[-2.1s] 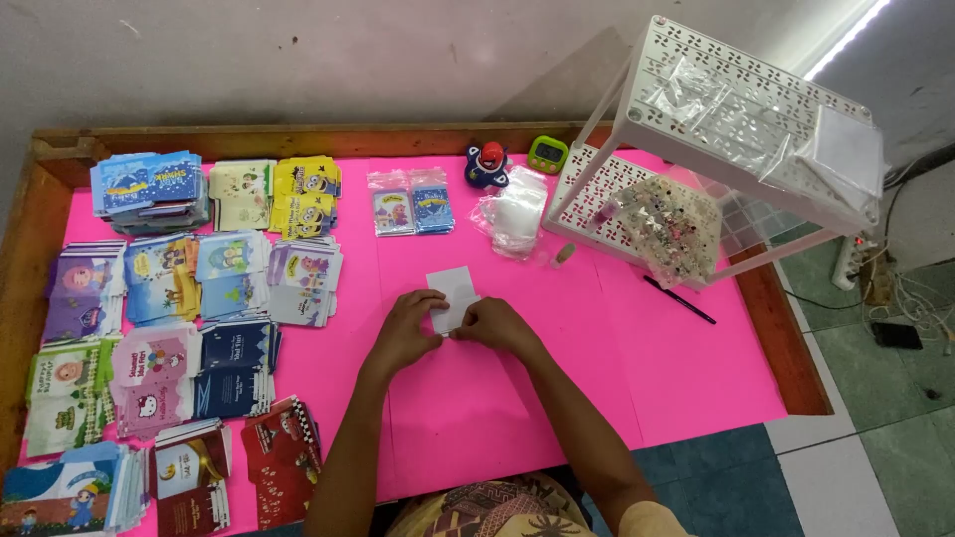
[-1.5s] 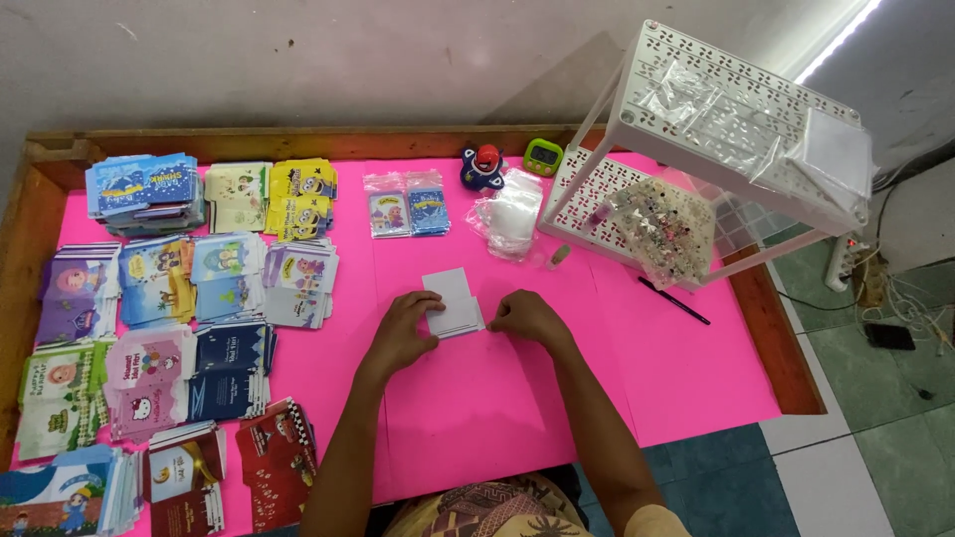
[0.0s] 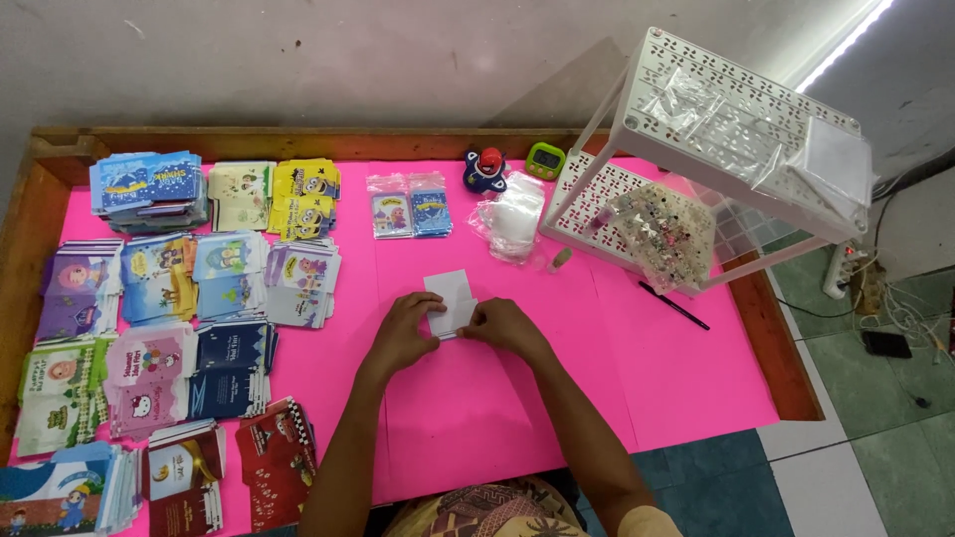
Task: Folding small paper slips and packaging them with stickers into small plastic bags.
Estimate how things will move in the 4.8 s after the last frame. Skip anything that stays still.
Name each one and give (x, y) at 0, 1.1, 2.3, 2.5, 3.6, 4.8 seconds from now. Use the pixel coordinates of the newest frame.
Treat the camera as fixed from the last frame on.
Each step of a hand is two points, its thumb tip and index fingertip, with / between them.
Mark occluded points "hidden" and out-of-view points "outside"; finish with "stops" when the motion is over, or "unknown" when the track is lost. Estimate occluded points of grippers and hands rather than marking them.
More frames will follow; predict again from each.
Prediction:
small lavender cartoon paper envelope with white inside: (451, 303) (454, 304) (460, 347) (457, 347) (441, 345) (443, 344)
left hand: (435, 342)/(443, 311) (438, 344)/(457, 318) (457, 323)/(458, 322) (459, 326)/(460, 326) (453, 339)/(452, 328) (454, 341)/(450, 332)
right hand: (462, 332)/(476, 332) (478, 334)/(489, 322) (481, 327)/(468, 300) (479, 334)/(464, 315) (477, 332)/(456, 313) (459, 320)/(465, 317)

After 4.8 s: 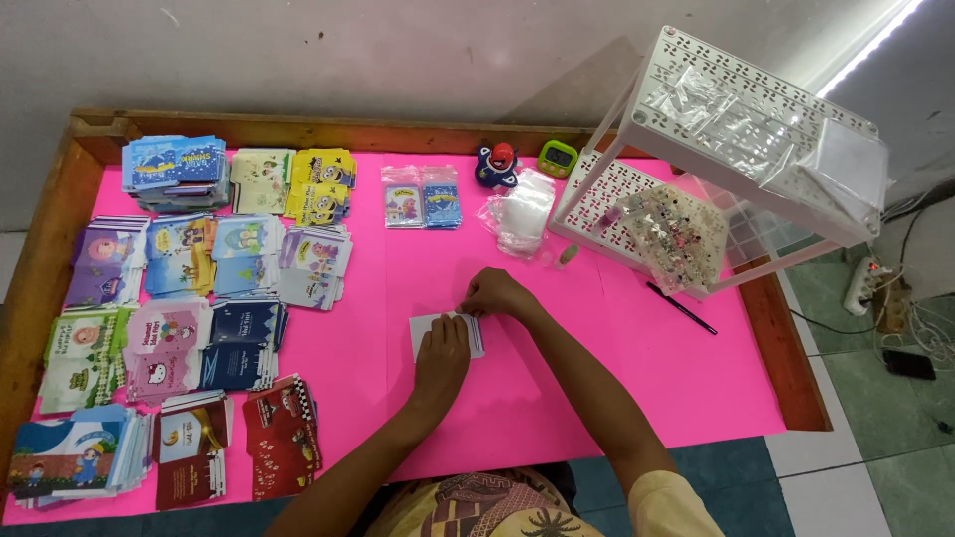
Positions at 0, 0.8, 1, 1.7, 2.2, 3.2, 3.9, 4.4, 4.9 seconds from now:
small lavender cartoon paper envelope with white inside: (446, 334) (447, 334) (448, 335) (446, 333) (447, 331) (451, 343) (460, 294) (456, 308) (464, 321)
left hand: (457, 332)/(453, 322) (456, 335)/(455, 323) (457, 333)/(455, 323) (456, 334)/(456, 325) (455, 336)/(456, 320) (452, 319)/(451, 308) (442, 300)/(408, 274) (438, 301)/(438, 292) (449, 306)/(446, 298)
right hand: (463, 312)/(469, 309) (454, 311)/(462, 310) (467, 311)/(474, 311) (467, 313)/(478, 313) (480, 312)/(489, 315) (462, 325)/(469, 320) (474, 311)/(475, 287) stops

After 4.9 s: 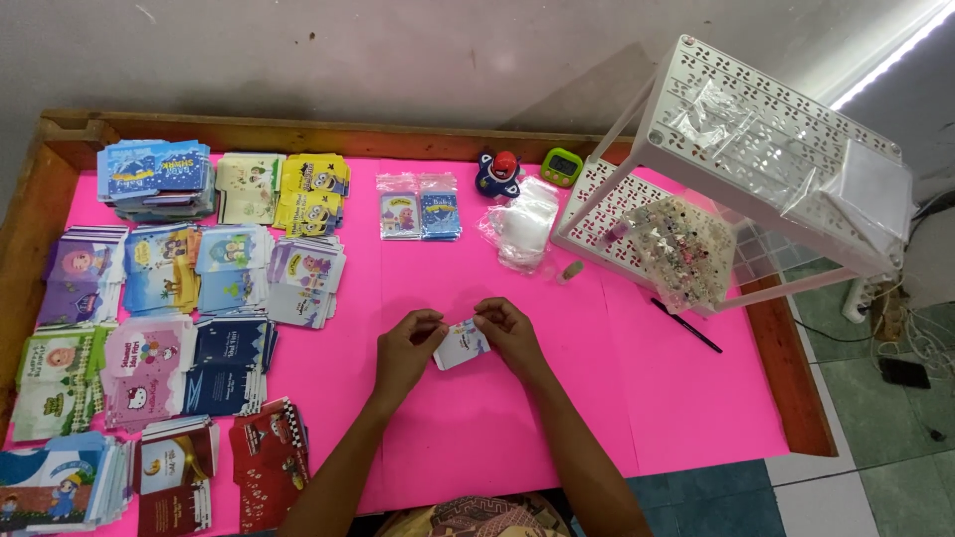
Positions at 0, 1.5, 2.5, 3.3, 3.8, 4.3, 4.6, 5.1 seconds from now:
small lavender cartoon paper envelope with white inside: (461, 343) (454, 367) (455, 369) (446, 374) (451, 371) (454, 365) (459, 360) (467, 343)
left hand: (446, 328)/(443, 318) (454, 340)/(452, 339) (455, 343)/(453, 343) (452, 354)/(450, 352) (454, 349)/(452, 347) (451, 337)/(451, 336) (454, 338)/(452, 338) (449, 342)/(444, 345)
right hand: (475, 320)/(473, 309) (460, 334)/(459, 336) (465, 337)/(460, 338) (463, 347)/(459, 342) (459, 343)/(458, 340) (460, 331)/(457, 337) (467, 324)/(463, 332) (481, 314)/(475, 320)

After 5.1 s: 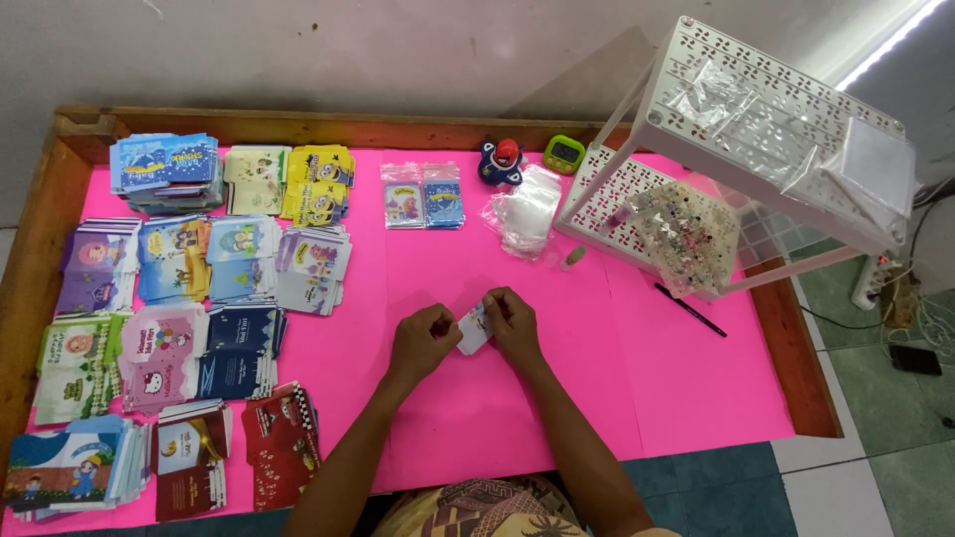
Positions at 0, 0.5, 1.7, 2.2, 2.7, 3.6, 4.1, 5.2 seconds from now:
small lavender cartoon paper envelope with white inside: (475, 328) (465, 340) (479, 331) (472, 306) (469, 314) (450, 337) (444, 331) (471, 331)
left hand: (456, 327)/(451, 330) (436, 308)/(450, 317) (458, 330)/(458, 330) (452, 322)/(452, 338) (463, 321)/(462, 322) (443, 306)/(443, 309) (439, 302)/(433, 294) (467, 330)/(465, 316)
right hand: (487, 299)/(481, 306) (476, 308)/(471, 317) (488, 301)/(483, 305) (480, 319)/(484, 317) (482, 303)/(480, 295) (461, 326)/(461, 329) (461, 324)/(464, 302) (510, 259)/(519, 244)

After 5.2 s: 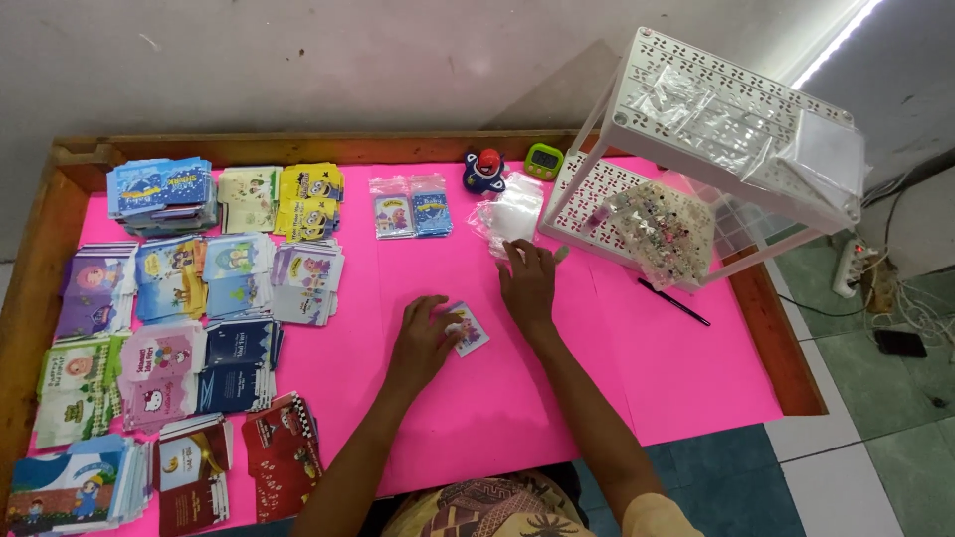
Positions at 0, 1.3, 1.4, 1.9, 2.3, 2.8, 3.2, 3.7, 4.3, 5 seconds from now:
small lavender cartoon paper envelope with white inside: (464, 330) (453, 334) (453, 334) (459, 326) (449, 318) (459, 322) (475, 303) (459, 311) (456, 311) (438, 307)
small clear plastic bag: (515, 224) (442, 285) (417, 281) (386, 292) (402, 294) (402, 297) (399, 293) (412, 292) (432, 303) (440, 307)
left hand: (460, 331)/(457, 318) (448, 312)/(441, 294) (435, 306)/(419, 285) (410, 295)/(406, 283) (412, 299)/(406, 285) (410, 298)/(403, 285) (407, 299)/(399, 287) (423, 304)/(414, 287) (433, 307)/(423, 285) (449, 315)/(435, 301)
right hand: (498, 260)/(505, 245) (453, 291)/(448, 293) (440, 310)/(435, 311) (463, 317)/(461, 309) (455, 317)/(445, 296) (454, 325)/(458, 308) (476, 300)/(478, 298) (453, 312)/(461, 304) (455, 314)/(466, 293) (460, 315)/(476, 291)

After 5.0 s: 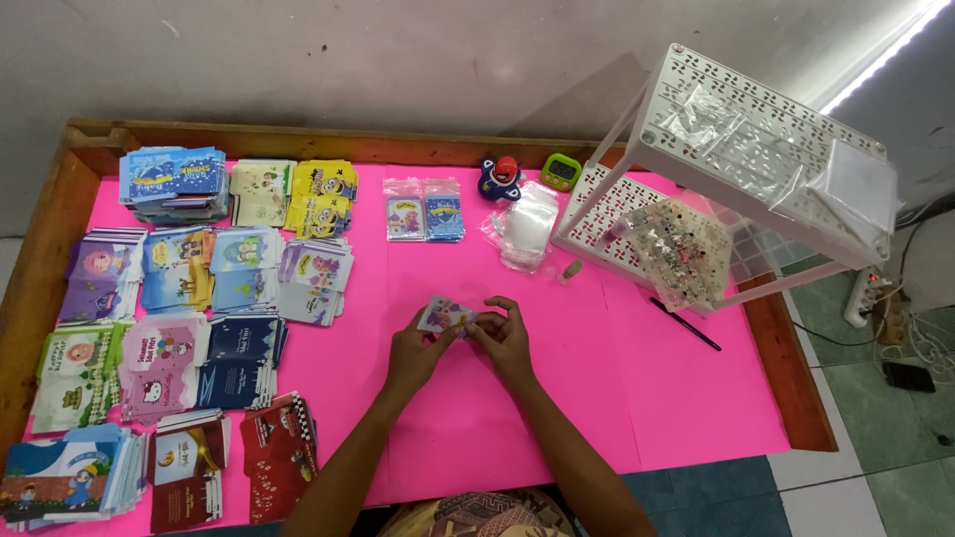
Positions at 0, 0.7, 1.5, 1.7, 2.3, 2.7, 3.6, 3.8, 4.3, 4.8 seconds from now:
small lavender cartoon paper envelope with white inside: (448, 318) (452, 307) (455, 316) (452, 323) (458, 323) (465, 324) (447, 348) (442, 341) (437, 297) (406, 208)
small clear plastic bag: (449, 318) (455, 307) (457, 316) (454, 322) (459, 319) (465, 316) (444, 343) (440, 338) (435, 294) (403, 202)
left hand: (458, 326)/(444, 311) (443, 316)/(433, 306) (447, 314)/(444, 307) (444, 317)/(442, 309) (441, 321)/(440, 318) (449, 325)/(445, 322) (450, 325)/(450, 322) (441, 314)/(439, 314) (436, 312)/(434, 311) (394, 218)/(389, 216)
right hand: (469, 327)/(487, 303) (472, 320)/(498, 293) (473, 319)/(501, 287) (468, 324)/(494, 290) (477, 313)/(475, 310) (481, 310)/(475, 309) (455, 332)/(455, 331) (452, 333)/(454, 334) (483, 310)/(481, 305) (476, 309)/(477, 302)

